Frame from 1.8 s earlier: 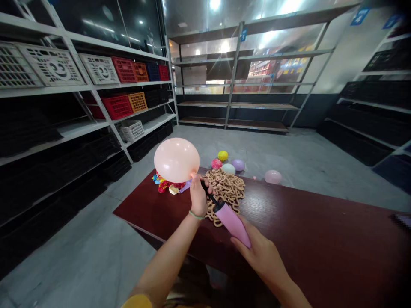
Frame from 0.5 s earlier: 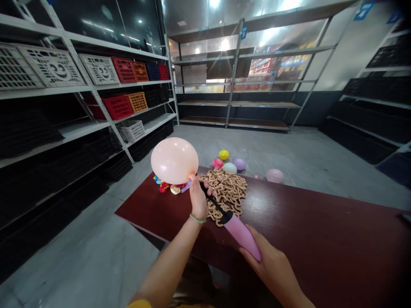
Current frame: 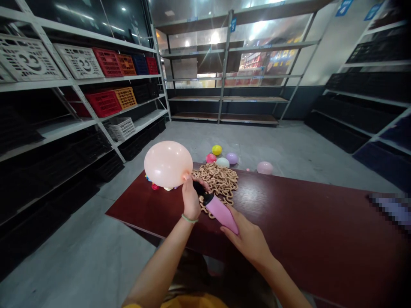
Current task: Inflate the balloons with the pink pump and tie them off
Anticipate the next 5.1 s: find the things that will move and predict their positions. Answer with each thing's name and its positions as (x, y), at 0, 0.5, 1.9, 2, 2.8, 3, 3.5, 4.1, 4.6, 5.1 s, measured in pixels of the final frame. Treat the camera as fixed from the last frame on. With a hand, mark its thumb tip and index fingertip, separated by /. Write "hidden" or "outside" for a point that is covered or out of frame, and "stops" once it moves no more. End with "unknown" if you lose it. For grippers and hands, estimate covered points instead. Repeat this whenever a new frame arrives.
peach balloon: (168, 164) (168, 151) (248, 167) (244, 166) (270, 202) (275, 209) (263, 241) (265, 257) (259, 259) (256, 186)
pink hand pump: (221, 213) (237, 190) hidden hidden (224, 187) stops
left hand: (189, 173)/(196, 180) (187, 172)/(192, 177) (224, 192)/(219, 205) (227, 196)/(219, 207) (222, 186)/(217, 196) (209, 172)/(210, 174) (233, 205)/(225, 191) (218, 206)/(215, 207) (211, 203)/(208, 201) (204, 190)/(205, 192)
right hand: (226, 226)/(226, 205) (244, 200)/(243, 185) (227, 192)/(213, 184) (227, 192)/(215, 185) (242, 189)/(236, 190) (247, 186)/(245, 190) (230, 200)/(232, 204) (228, 208)/(231, 218) (224, 210)/(226, 220) unknown

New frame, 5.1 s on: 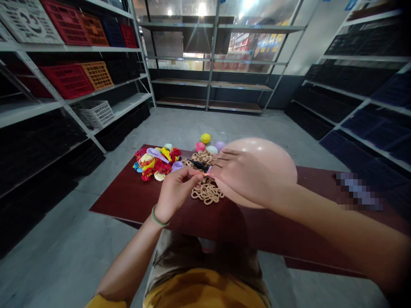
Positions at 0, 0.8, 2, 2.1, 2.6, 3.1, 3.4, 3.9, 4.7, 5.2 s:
peach balloon: (256, 172) (166, 151) (217, 145) (235, 146) (254, 193) (248, 175) (249, 173) (248, 175) (237, 162) (247, 160)
tan elastic tie: hidden hidden (220, 184) (215, 182) (222, 170) (233, 152) (226, 129) (225, 166) (216, 170) (220, 174)
left hand: (203, 179)/(203, 181) (152, 156)/(152, 158) (209, 157)/(207, 161) (216, 161)/(214, 164) (221, 166)/(219, 170) (220, 171)/(219, 177) (222, 173)/(222, 177) (221, 170)/(222, 171) (219, 163)/(215, 167) (217, 162)/(211, 168)

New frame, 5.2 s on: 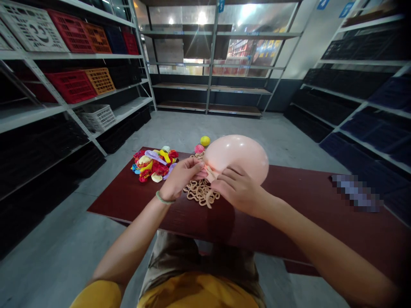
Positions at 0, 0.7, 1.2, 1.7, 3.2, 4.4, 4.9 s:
peach balloon: (236, 161) (208, 161) (212, 174) (224, 181) (225, 166) (221, 178) (222, 184)
tan elastic tie: (211, 175) (221, 172) (217, 173) (206, 168) (198, 168) (195, 167) (191, 169)
left hand: (208, 163)/(204, 169) (210, 180)/(218, 171) (214, 184)/(214, 187) (212, 182)/(202, 191) (199, 171)/(195, 177) (194, 173)/(192, 175) (193, 172)/(191, 174)
right hand: (217, 184)/(214, 188) (240, 172)/(235, 171) (226, 165)/(219, 165) (207, 161)/(201, 169) (212, 165)/(209, 171) (203, 171)/(204, 174) (202, 169)/(201, 173)

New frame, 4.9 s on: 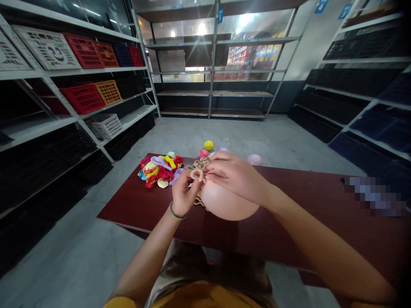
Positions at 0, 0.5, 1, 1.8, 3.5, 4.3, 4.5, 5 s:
peach balloon: (229, 189) (230, 212) (219, 205) (226, 144) (246, 121) hidden hidden hidden
tan elastic tie: (197, 175) (202, 177) (197, 172) (197, 167) (240, 141) hidden hidden hidden
left hand: (199, 178)/(198, 179) (201, 176)/(200, 177) (197, 171)/(194, 176) (192, 162)/(190, 168) (203, 144)/(212, 144) (156, 173)/(159, 172) (153, 174)/(157, 174) (159, 174)/(163, 176)
right hand: (209, 174)/(208, 178) (212, 175)/(214, 178) (225, 173)/(225, 178) (247, 158)/(255, 130) (247, 136)/(251, 132) (177, 169)/(175, 169) (171, 169)/(171, 168) (171, 166)/(170, 165)

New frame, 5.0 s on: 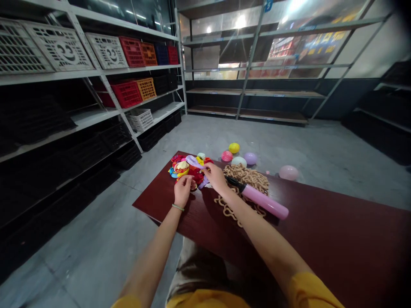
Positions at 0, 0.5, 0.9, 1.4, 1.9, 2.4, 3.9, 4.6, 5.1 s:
pink hand pump: (263, 200) (263, 200) (256, 195) (268, 219) (261, 223) (247, 217) (267, 237) (263, 237) (248, 220)
lavender balloon: (194, 162) (224, 184) (219, 183) (211, 182) (210, 183) (214, 180) (196, 150) (200, 151) (213, 157)
left hand: (192, 176)/(194, 178) (223, 183)/(231, 184) (231, 190)/(228, 183) (220, 182)/(216, 176) (220, 182)/(215, 175) (220, 179)/(223, 183) (205, 158)/(209, 164) (210, 163)/(213, 170) (222, 171)/(224, 179)
right hand: (203, 169)/(202, 168) (232, 196)/(229, 195) (262, 203)/(258, 192) (276, 232)/(266, 208) (270, 238)/(258, 213) (253, 229)/(251, 206) (275, 253)/(271, 226) (270, 253)/(266, 226) (254, 231)/(252, 210)

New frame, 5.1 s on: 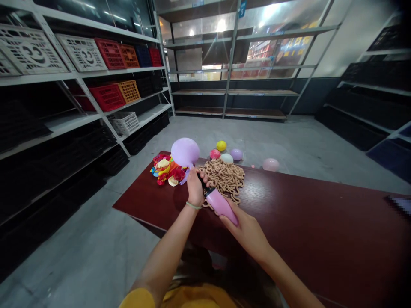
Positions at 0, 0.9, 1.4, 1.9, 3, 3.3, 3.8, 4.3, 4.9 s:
pink hand pump: (221, 207) (219, 208) (238, 221) (226, 212) (235, 225) (227, 213) (237, 225) (223, 210) (242, 227)
lavender balloon: (185, 151) (183, 153) (176, 148) (185, 155) (169, 150) (175, 147) (175, 153) (181, 145) (173, 147)
left hand: (195, 164)/(198, 171) (193, 166)/(196, 173) (187, 157)/(189, 163) (194, 164)/(197, 171) (181, 154)/(186, 162) (191, 161)/(195, 169) (184, 157)/(187, 164) (196, 166)/(199, 174) (186, 158)/(190, 165)
right hand: (224, 216)/(224, 197) (223, 218)/(223, 198) (241, 232)/(239, 211) (231, 224)/(230, 203) (239, 236)/(237, 214) (230, 223)/(229, 202) (240, 238)/(238, 214) (226, 220)/(226, 200) (244, 237)/(242, 214)

